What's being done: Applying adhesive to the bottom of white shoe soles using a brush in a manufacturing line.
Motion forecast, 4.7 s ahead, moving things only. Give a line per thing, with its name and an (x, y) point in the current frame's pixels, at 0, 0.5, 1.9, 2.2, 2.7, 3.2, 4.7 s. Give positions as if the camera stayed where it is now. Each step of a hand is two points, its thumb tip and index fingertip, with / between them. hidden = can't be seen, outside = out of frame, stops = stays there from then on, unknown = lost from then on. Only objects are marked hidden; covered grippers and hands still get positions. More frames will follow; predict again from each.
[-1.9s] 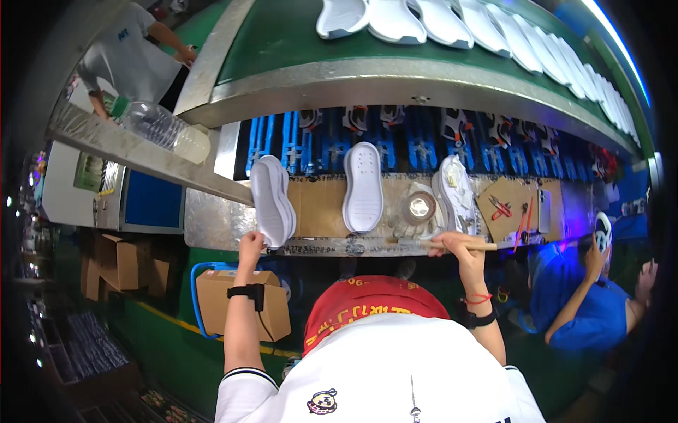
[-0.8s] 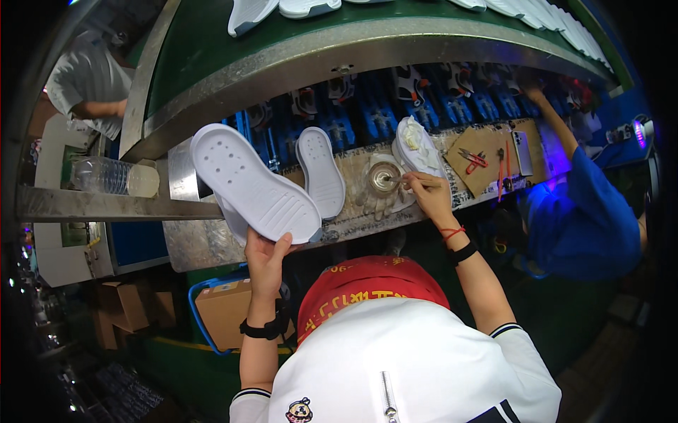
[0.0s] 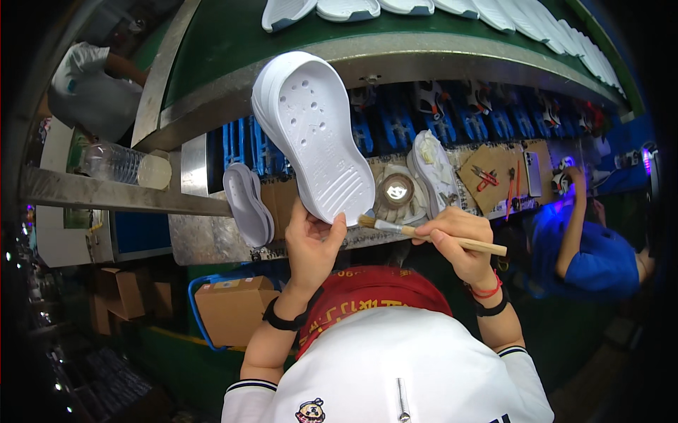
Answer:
wooden-handled brush: (432, 235) (436, 232) (467, 227) (463, 234) (435, 231) (435, 234) (418, 233)
white shoe sole: (316, 140) (312, 142) outside stops
white shoe sole: (246, 204) (246, 204) (246, 204) (242, 196) (246, 203) (238, 210) (280, 165)
left hand: (341, 215)/(323, 186) (341, 216)/(322, 187) (212, 45)/(207, 41) (257, 208)/(233, 202) (244, 232)/(243, 234) (259, 245)/(243, 224) (310, 233)/(292, 207)
right hand: (436, 232)/(424, 230) (435, 226)/(425, 226) (474, 222)/(459, 221) (471, 227)/(455, 226) (439, 223)/(424, 226) (435, 226)/(421, 229) (417, 230)/(405, 232)

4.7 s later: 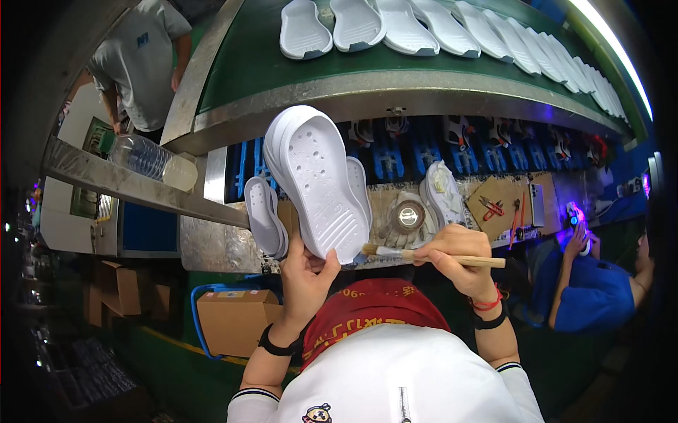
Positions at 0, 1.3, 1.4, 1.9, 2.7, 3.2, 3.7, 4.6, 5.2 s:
wooden-handled brush: (434, 256) (466, 258) (462, 257) (462, 252) (452, 251) (455, 248) (443, 254) (442, 247) (444, 254)
white shoe sole: (318, 185) (269, 41) stops
white shoe sole: (359, 185) (350, 201) (349, 202) (344, 191) (322, 191) (334, 164) (335, 171) (347, 172) (354, 173)
left hand: (333, 251)/(318, 225) (340, 230)/(329, 224) (338, 229)/(329, 226) (334, 231)/(325, 213) (342, 247)/(325, 219) (354, 230)/(336, 201) (354, 235)/(339, 211) (356, 240)/(339, 207) (355, 239)/(335, 203)
right hand: (433, 253)/(423, 254) (470, 252)/(457, 251) (467, 250)/(454, 249) (468, 247)/(453, 247) (460, 249)/(444, 246) (463, 245)/(449, 242) (442, 249)/(432, 248) (441, 243)/(431, 246) (448, 245)/(439, 247)

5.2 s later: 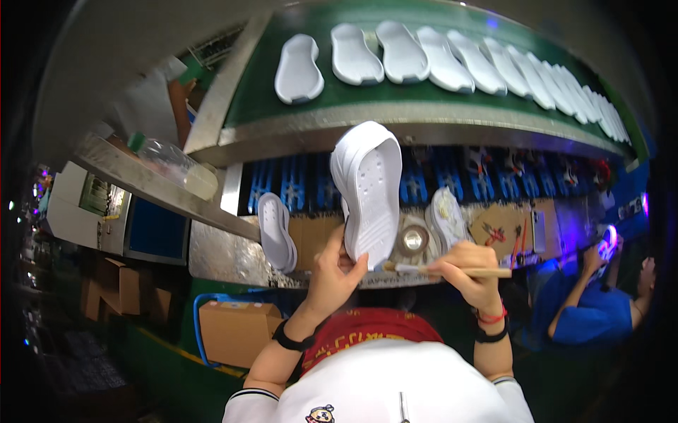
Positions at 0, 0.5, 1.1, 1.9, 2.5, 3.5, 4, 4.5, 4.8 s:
wooden-handled brush: (445, 271) (465, 272) (449, 276) (441, 274) (418, 276) (425, 269) (422, 274) (427, 270) (446, 261)
white shoe sole: (369, 195) (241, 100) (279, 69) stops
white shoe sole: (275, 232) (275, 232) (273, 229) (281, 234) (320, 190) (329, 193) (327, 192) (333, 193) (323, 179)
left hand: (365, 255)/(348, 222) (232, 105)/(238, 106) (288, 229)/(266, 218) (295, 268)/(282, 247) (342, 259)/(320, 227) (345, 263)/(327, 235) (347, 261)/(328, 234) (348, 260)/(332, 236) (336, 242)/(314, 209)
right hand: (448, 263)/(440, 265) (474, 267)/(461, 267) (455, 270)/(443, 271) (443, 266)/(432, 268) (420, 270)/(410, 271) (427, 265)/(418, 267) (422, 270)/(413, 272) (429, 266)/(420, 268) (455, 259)/(444, 260)

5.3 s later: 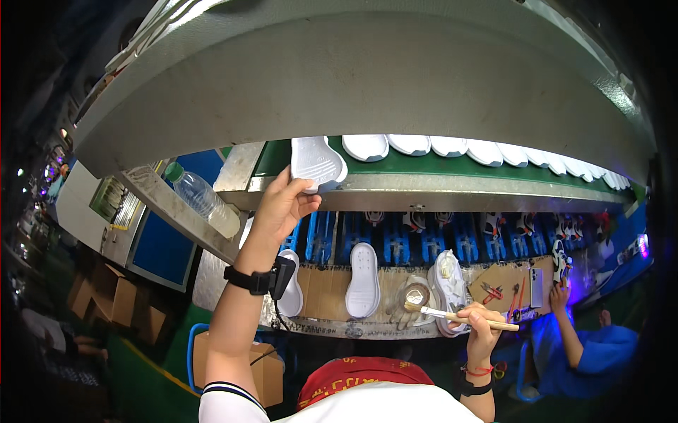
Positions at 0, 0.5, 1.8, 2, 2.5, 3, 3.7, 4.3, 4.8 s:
wooden-handled brush: (462, 317) (450, 315) (432, 305) (434, 306) (474, 312) (439, 322) (444, 314) (442, 318) (439, 321)
white shoe sole: (316, 164) (327, 148) stops
white shoe sole: (362, 280) (362, 280) (332, 273) (336, 269) (367, 251) (375, 247) (378, 252) stops
left hand: (309, 183)/(310, 166) (306, 183)/(295, 166) (338, 316)/(331, 292) (342, 311)/(334, 289) (365, 300)/(355, 278) (374, 300)/(367, 286) stops
right hand: (476, 315)/(462, 313) (449, 310)/(439, 310) (438, 304)/(432, 304) (441, 305)/(435, 303) (482, 312)/(471, 308) (441, 318)/(431, 317) (442, 312)/(434, 314) (442, 313)/(436, 315) (437, 317)/(429, 319)

